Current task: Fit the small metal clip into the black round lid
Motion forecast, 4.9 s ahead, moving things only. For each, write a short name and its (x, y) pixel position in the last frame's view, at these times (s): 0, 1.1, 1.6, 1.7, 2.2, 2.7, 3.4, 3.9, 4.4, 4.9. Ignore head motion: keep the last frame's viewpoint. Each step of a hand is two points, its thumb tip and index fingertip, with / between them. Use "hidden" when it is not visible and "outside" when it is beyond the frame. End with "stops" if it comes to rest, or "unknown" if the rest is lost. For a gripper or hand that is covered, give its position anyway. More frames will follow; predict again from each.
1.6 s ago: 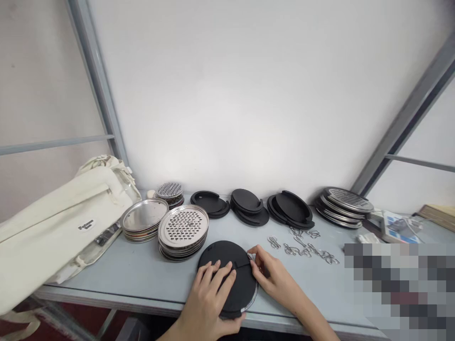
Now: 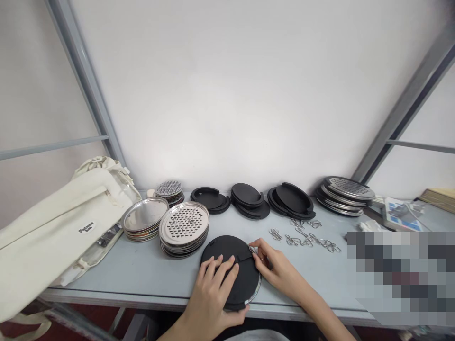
right hand: (255, 255)/(251, 253) (254, 255)/(250, 252) (254, 255)/(250, 251) (254, 255)/(250, 251) (255, 250)/(251, 246) (257, 250)/(250, 251) (257, 251)/(243, 245) (256, 255)/(248, 252) (257, 249)/(257, 255) (257, 249)/(246, 247)

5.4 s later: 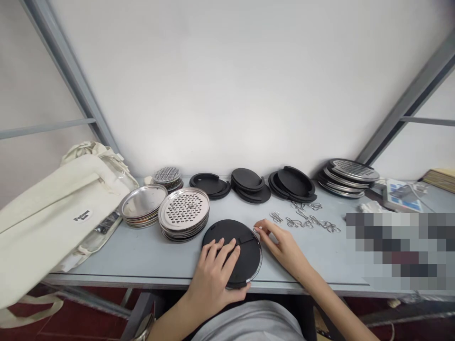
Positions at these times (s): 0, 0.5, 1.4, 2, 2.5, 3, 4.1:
right hand: (259, 230)/(255, 234) (260, 229)/(255, 227) (257, 236)/(247, 230) (256, 239)/(248, 232) (256, 238)/(252, 235) (256, 239)/(253, 235) (256, 234)/(251, 233)

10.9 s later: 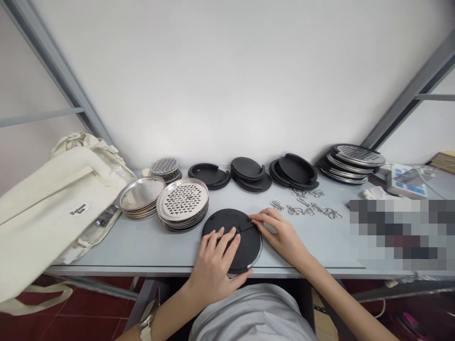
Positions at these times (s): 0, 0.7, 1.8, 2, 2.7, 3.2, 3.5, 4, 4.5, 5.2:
right hand: (257, 221)/(249, 219) (257, 222)/(247, 219) (256, 226)/(251, 223) (257, 226)/(254, 227) (257, 221)/(253, 223) (257, 221)/(248, 218) (257, 220)/(247, 218) (258, 221)/(250, 219) stops

